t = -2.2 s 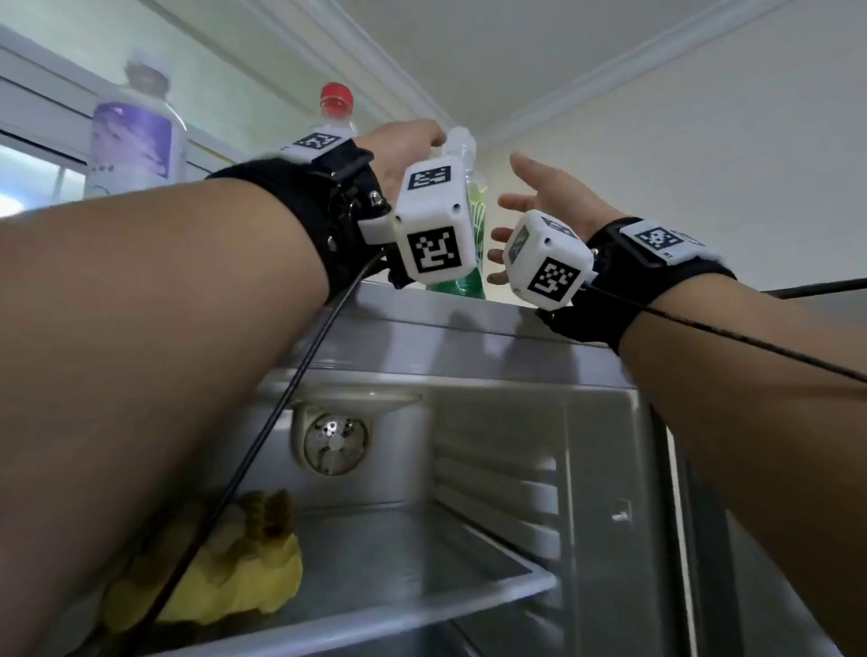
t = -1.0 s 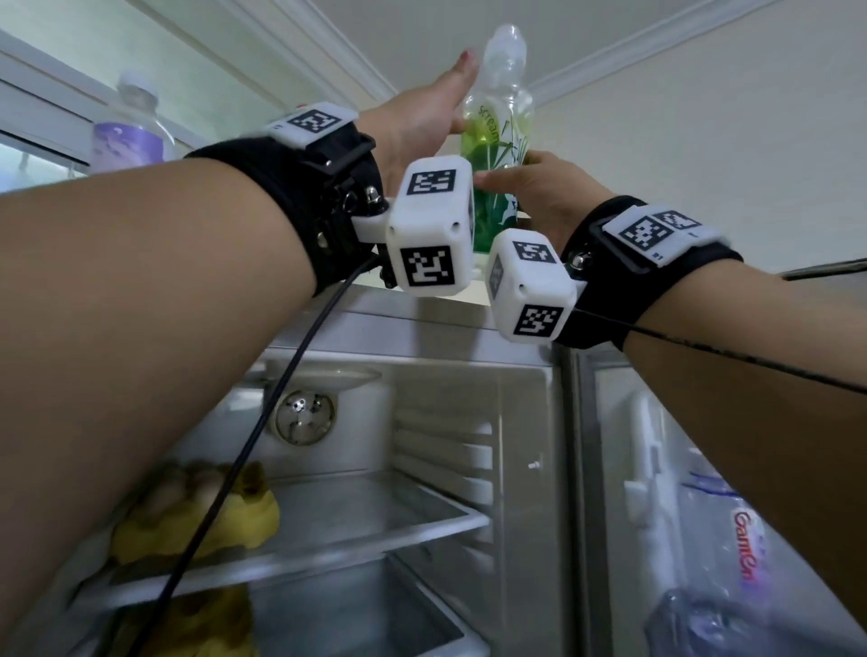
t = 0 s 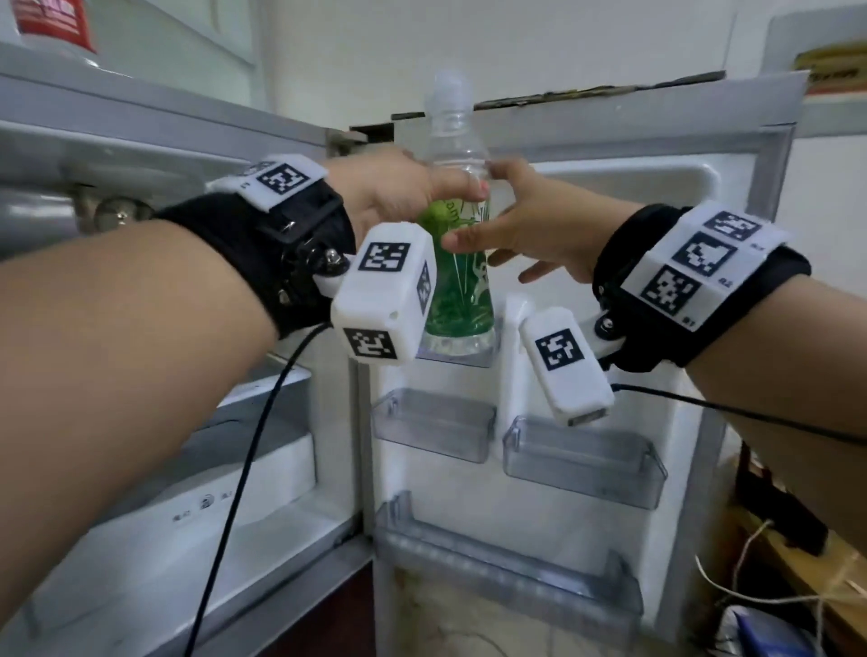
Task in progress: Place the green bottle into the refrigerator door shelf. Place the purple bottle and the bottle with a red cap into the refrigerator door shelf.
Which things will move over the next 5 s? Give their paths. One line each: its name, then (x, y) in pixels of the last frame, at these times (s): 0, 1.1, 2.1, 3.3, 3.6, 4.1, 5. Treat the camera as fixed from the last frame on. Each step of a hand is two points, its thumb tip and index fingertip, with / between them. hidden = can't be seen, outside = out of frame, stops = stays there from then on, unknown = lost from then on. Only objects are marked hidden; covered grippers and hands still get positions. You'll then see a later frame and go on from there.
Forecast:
green bottle: (457, 230) (551, 382) (525, 400) stops
water bottle with red cap: (54, 24) (54, 24) (54, 24) (54, 24) (54, 24) outside outside
left hand: (496, 201)/(465, 202) (554, 338)/(538, 327) (511, 269)/(517, 270) outside outside outside outside
right hand: (436, 242)/(477, 175) (532, 397)/(563, 369) (531, 281)/(554, 242) outside outside outside outside

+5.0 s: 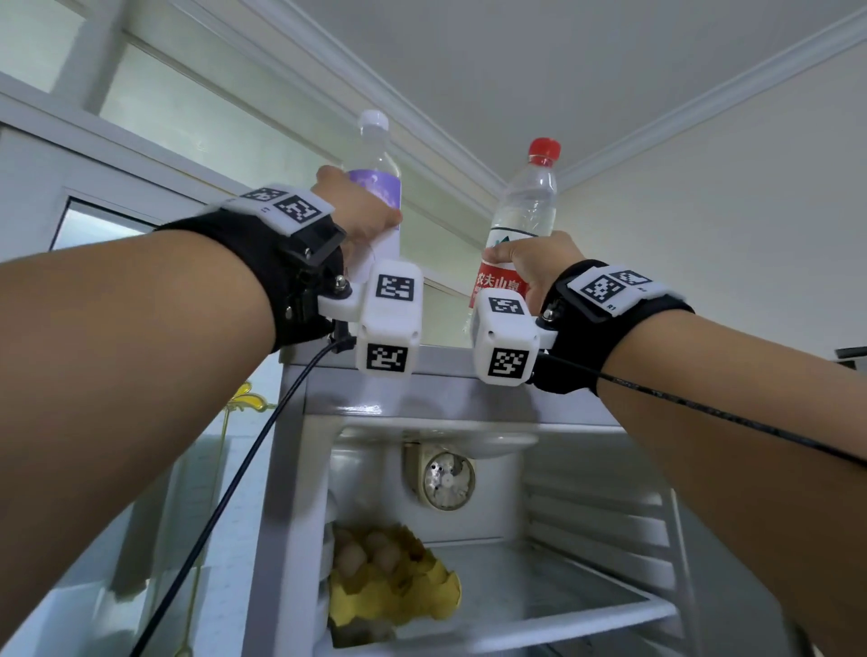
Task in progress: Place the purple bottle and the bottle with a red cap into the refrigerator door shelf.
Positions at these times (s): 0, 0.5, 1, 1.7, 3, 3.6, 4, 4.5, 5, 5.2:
purple-label bottle with white cap: (371, 203) (547, 208) outside outside outside outside stops
water bottle with red cap: (519, 237) (647, 232) outside outside outside hidden hidden hidden hidden hidden
left hand: (395, 212)/(339, 187) (584, 177)/(501, 169) outside/(827, 398) outside outside unknown
right hand: (471, 257)/(512, 249) (613, 236)/(637, 234) outside outside outside unknown

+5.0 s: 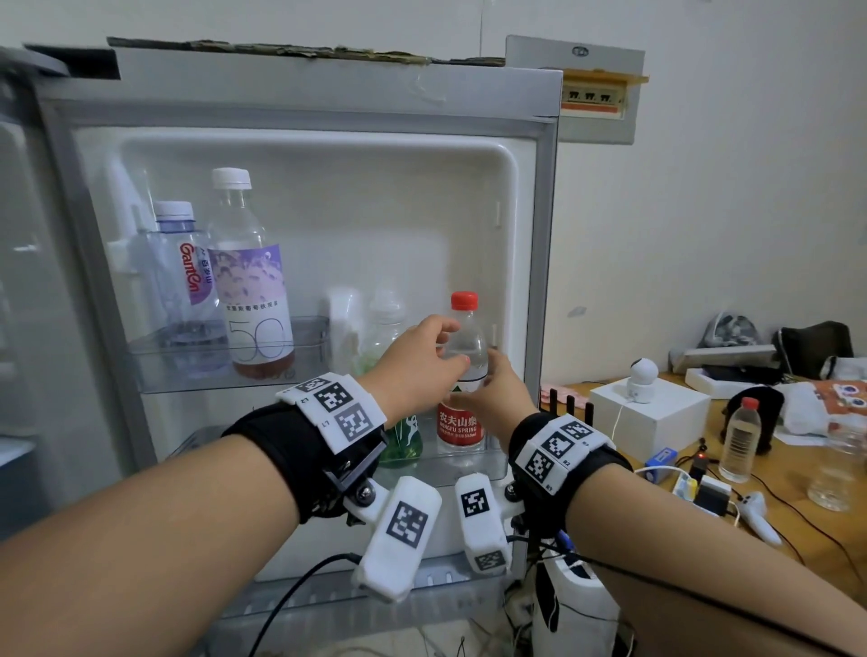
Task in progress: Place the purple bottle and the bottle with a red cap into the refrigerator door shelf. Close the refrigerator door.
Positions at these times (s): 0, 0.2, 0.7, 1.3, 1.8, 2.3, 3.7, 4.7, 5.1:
water bottle with red cap: (462, 375) (460, 375) (445, 400) (445, 400) (445, 400) (445, 400) hidden hidden hidden
refrigerator door: (318, 345) (318, 345) (318, 345) (318, 345) (318, 391) (307, 425) outside outside outside
left hand: (466, 354)/(458, 319) (467, 361)/(461, 329) (468, 385)/(463, 354) (475, 424)/(478, 394) (424, 529)/(441, 484) outside/(294, 653) unknown
right hand: (445, 394)/(472, 353) (460, 398)/(479, 371) (479, 446)/(486, 423) (468, 507)/(472, 497) (500, 411)/(543, 321) (376, 536)/(443, 421) unknown

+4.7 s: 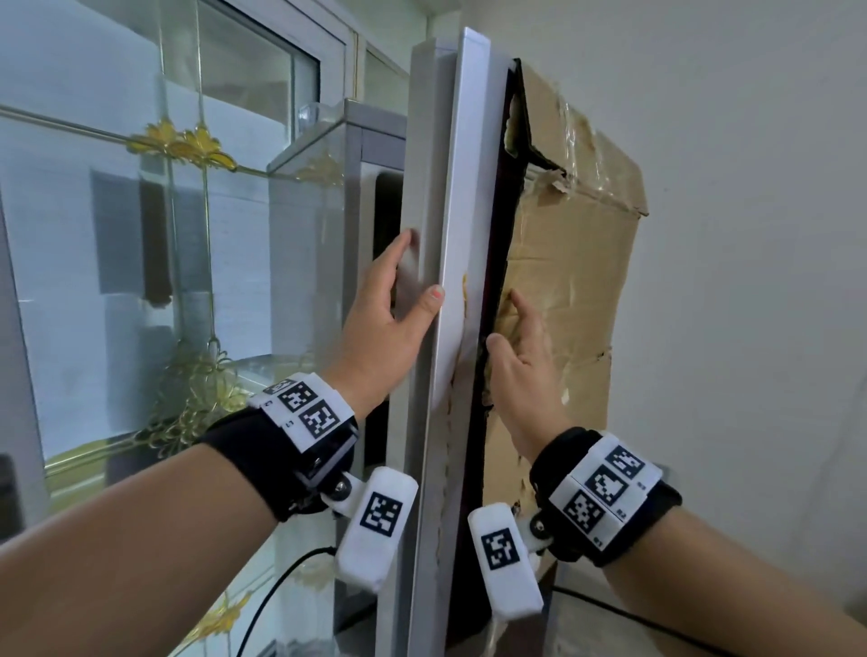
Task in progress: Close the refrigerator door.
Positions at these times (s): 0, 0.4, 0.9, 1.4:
refrigerator door: (515, 352) (510, 343) (501, 338) (499, 338)
left hand: (438, 284)/(410, 229) (411, 283)/(393, 236) (377, 278)/(360, 242) (360, 280)/(345, 248)
right hand: (494, 336)/(513, 288) (471, 331)/(488, 284) (438, 329)/(455, 283) (414, 330)/(432, 286)

